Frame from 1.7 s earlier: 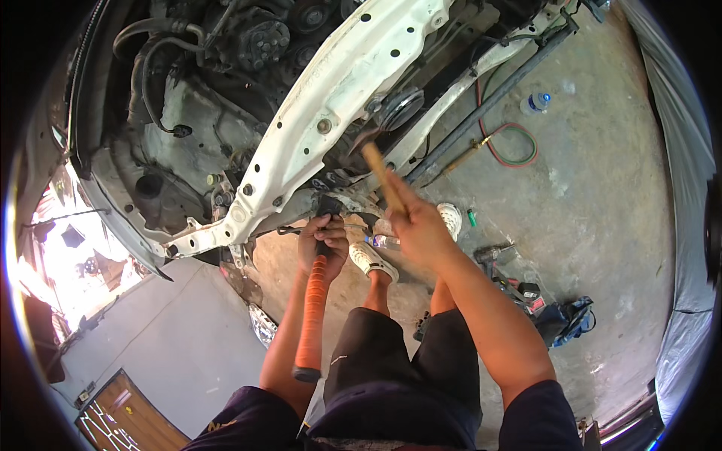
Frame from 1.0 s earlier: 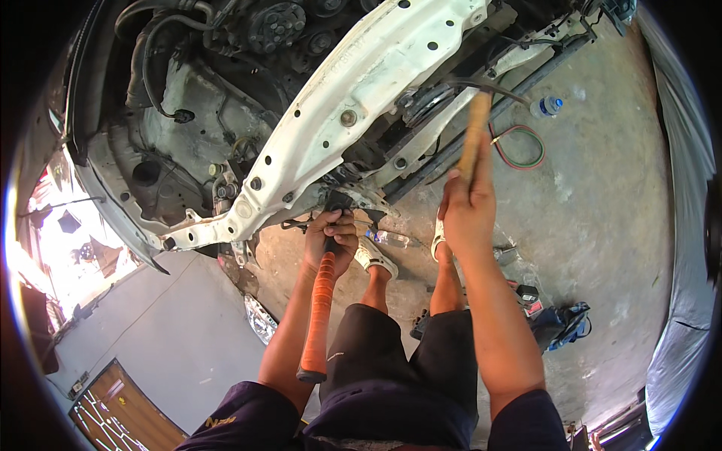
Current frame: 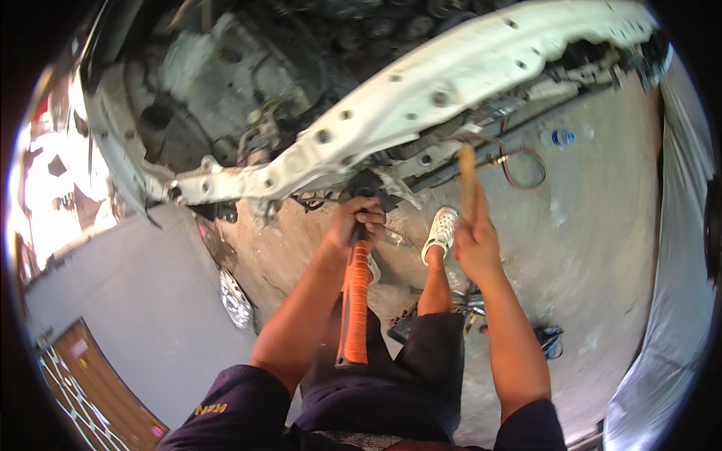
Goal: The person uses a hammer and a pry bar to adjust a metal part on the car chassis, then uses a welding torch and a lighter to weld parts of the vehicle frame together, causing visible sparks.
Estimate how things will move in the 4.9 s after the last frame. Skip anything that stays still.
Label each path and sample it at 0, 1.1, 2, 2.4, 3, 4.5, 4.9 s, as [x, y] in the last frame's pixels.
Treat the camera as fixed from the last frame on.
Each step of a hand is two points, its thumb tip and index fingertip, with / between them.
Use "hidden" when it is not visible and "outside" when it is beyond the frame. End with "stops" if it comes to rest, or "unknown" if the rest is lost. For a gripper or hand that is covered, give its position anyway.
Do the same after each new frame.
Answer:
orange-handled sledgehammer: [359, 265] [347, 357] [527, 248] [514, 225] [507, 227] [504, 235] [501, 238]
wooden-handled body hammer: [467, 184] [561, 314] [468, 205] [397, 170] [365, 150] [385, 138] [375, 139]
left hand: [372, 200]/[374, 201] [374, 334]/[374, 320] [498, 209]/[502, 221] [472, 188]/[480, 199] [454, 191]/[463, 194] [451, 197]/[459, 200] [449, 197]/[457, 202]
right hand: [459, 223]/[474, 186] [557, 342]/[562, 346] [533, 223]/[477, 197] [438, 185]/[402, 170] [417, 133]/[362, 161] [431, 124]/[377, 143] [429, 128]/[371, 146]

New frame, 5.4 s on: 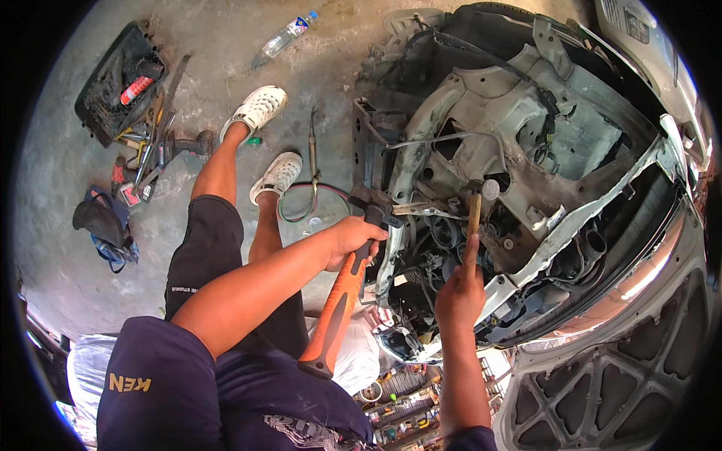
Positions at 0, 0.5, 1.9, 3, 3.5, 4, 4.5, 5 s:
orange-handled sledgehammer: [347, 282] [346, 280] [316, 255] [289, 192] [346, 163] [376, 184] [380, 197] [382, 201]
wooden-handled body hammer: [473, 231] [479, 229] [451, 245] [354, 295] [377, 260] [380, 240] [391, 238] [381, 246]
left hand: [388, 236]/[379, 239] [386, 233]/[375, 236] [366, 224]/[357, 223] [358, 172]/[351, 159] [408, 163]/[399, 157] [421, 180]/[418, 173] [425, 185]/[420, 179] [427, 190]/[426, 183]
right hand: [457, 274]/[471, 234] [461, 274]/[476, 232] [423, 296]/[451, 255] [341, 299]/[335, 299] [374, 257]/[367, 255] [380, 241]/[372, 236] [386, 240]/[381, 237] [380, 245]/[375, 241]

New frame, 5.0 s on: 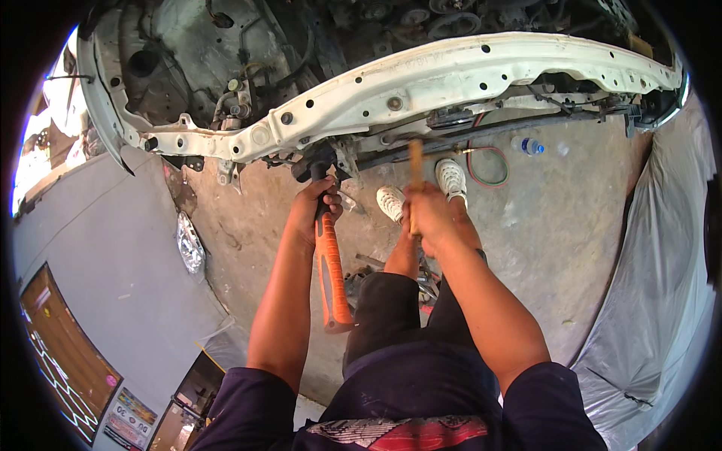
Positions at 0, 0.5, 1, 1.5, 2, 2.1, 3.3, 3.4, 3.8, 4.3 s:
orange-handled sledgehammer: [327, 237] [333, 231] [335, 233] [335, 248] [344, 245] [350, 246] [403, 257] [398, 258] [392, 258] [385, 258]
wooden-handled body hammer: [416, 180] [442, 166] [388, 194] [398, 197] [428, 185] [394, 203] [420, 196] [421, 191] [431, 195] [427, 193]
left hand: [331, 178]/[327, 180] [336, 174]/[333, 176] [337, 180]/[332, 182] [340, 196]/[335, 198] [347, 196]/[341, 199] [350, 196]/[344, 199] [380, 212]/[376, 215] [380, 213]/[376, 216] [377, 212]/[372, 214] [373, 212]/[366, 213]
right hand: [406, 190]/[406, 191] [412, 184]/[411, 183] [382, 204]/[385, 204] [390, 206]/[390, 207] [409, 198]/[410, 201] [391, 211]/[393, 213] [415, 205]/[412, 207] [417, 200]/[415, 203] [423, 199]/[422, 205] [414, 201]/[413, 205]

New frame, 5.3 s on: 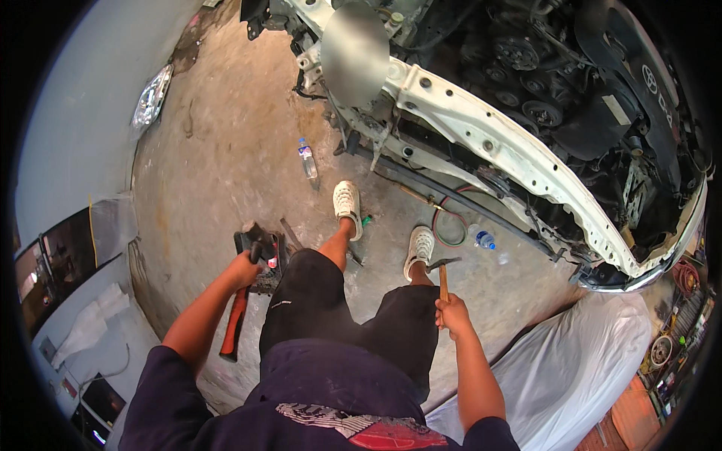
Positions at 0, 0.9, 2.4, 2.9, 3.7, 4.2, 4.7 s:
orange-handled sledgehammer: [241, 295] [317, 334] [322, 237] [332, 216] [328, 239] stops
wooden-handled body hammer: [443, 286] [460, 281] [397, 225] stops
brass welding torch: [413, 193] [413, 193] [402, 200] [404, 226] [391, 234] stops
green lighter: [367, 220] [367, 220] [367, 220] [367, 220] [358, 206] [351, 205] [356, 214]
left hand: [262, 269]/[257, 261] [316, 339]/[310, 333] [317, 231]/[314, 228] [323, 222]/[319, 216] [364, 202]/[363, 198] [339, 190]/[352, 192] [374, 202]/[374, 203]
right hand: [437, 302]/[437, 303] [470, 289]/[470, 280] [422, 211]/[424, 206] [409, 233]/[407, 227] [413, 257]/[415, 246] [405, 255]/[408, 245] [408, 251]/[408, 238]

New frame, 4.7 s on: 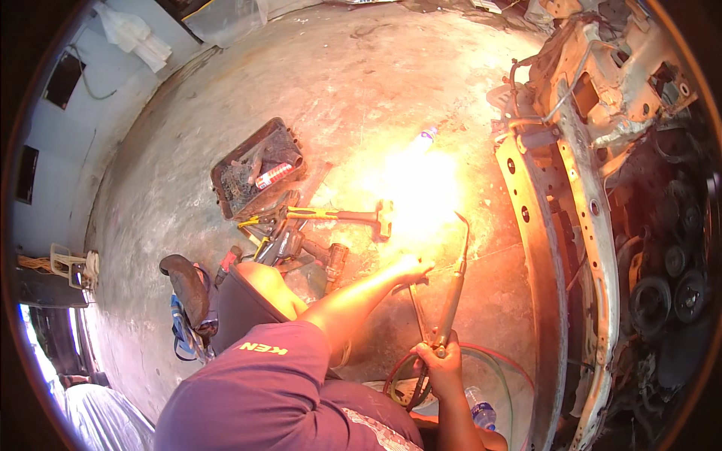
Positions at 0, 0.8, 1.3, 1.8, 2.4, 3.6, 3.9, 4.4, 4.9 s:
brass welding torch: [453, 291] [453, 281] [460, 269] [468, 220] [527, 250] [531, 275] [545, 284] [542, 305] [536, 296]
green lighter: [413, 240] [399, 264] [399, 264] hidden hidden hidden [423, 195] [506, 176] [504, 181]
thin welding wire: hidden hidden hidden hidden [487, 178] hidden hidden [537, 128] [537, 147]
left hand: [426, 260]/[422, 262] [348, 229]/[351, 221] [354, 214]/[354, 211] [367, 233]/[360, 223] [469, 191]/[437, 183] [408, 264]/[403, 261] [432, 188]/[432, 193] [522, 175]/[519, 147] [523, 173]/[516, 150]
right hand: [420, 346]/[434, 332] [419, 347]/[436, 329] [418, 341]/[424, 342] [395, 308]/[407, 273] [443, 349]/[454, 337] [443, 377]/[454, 376] [450, 373]/[462, 367] [453, 378]/[461, 372] [448, 377]/[459, 365]

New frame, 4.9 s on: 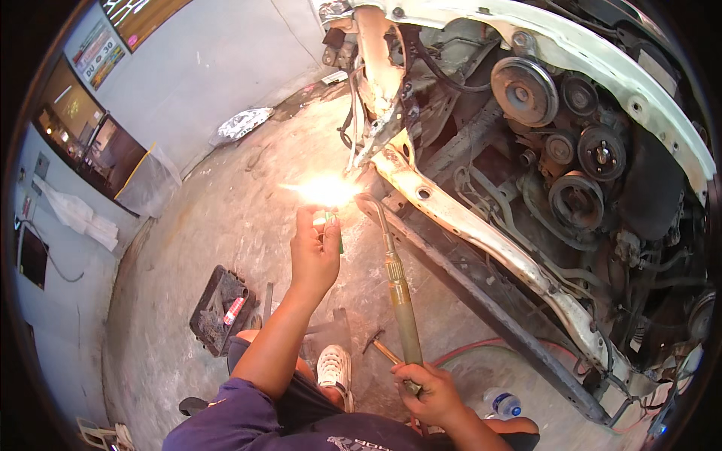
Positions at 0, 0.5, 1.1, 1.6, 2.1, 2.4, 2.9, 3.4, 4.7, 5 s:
brass welding torch: [398, 291] [445, 263] [457, 231] [432, 228] [445, 226] [452, 219] [455, 223] [449, 226] stops
green lighter: [336, 232] [359, 241] [366, 204] [385, 186] [394, 178] [398, 172] [396, 166] stops
thin welding wire: [341, 195] [347, 207] [385, 162] [387, 150] [410, 148] [416, 145] stops
left hand: [337, 220]/[327, 209] [361, 259]/[366, 249] [376, 214]/[379, 224] [384, 188]/[383, 210] [394, 180]/[406, 202] [406, 174]/[419, 194] [414, 173]/[418, 184] stops
right hand: [398, 388]/[396, 374] [404, 370]/[415, 363] [415, 332]/[426, 324] [403, 327]/[409, 318] [409, 326]/[412, 319] [406, 324]/[409, 319] [402, 328]/[406, 326] [399, 326]/[402, 323] stops

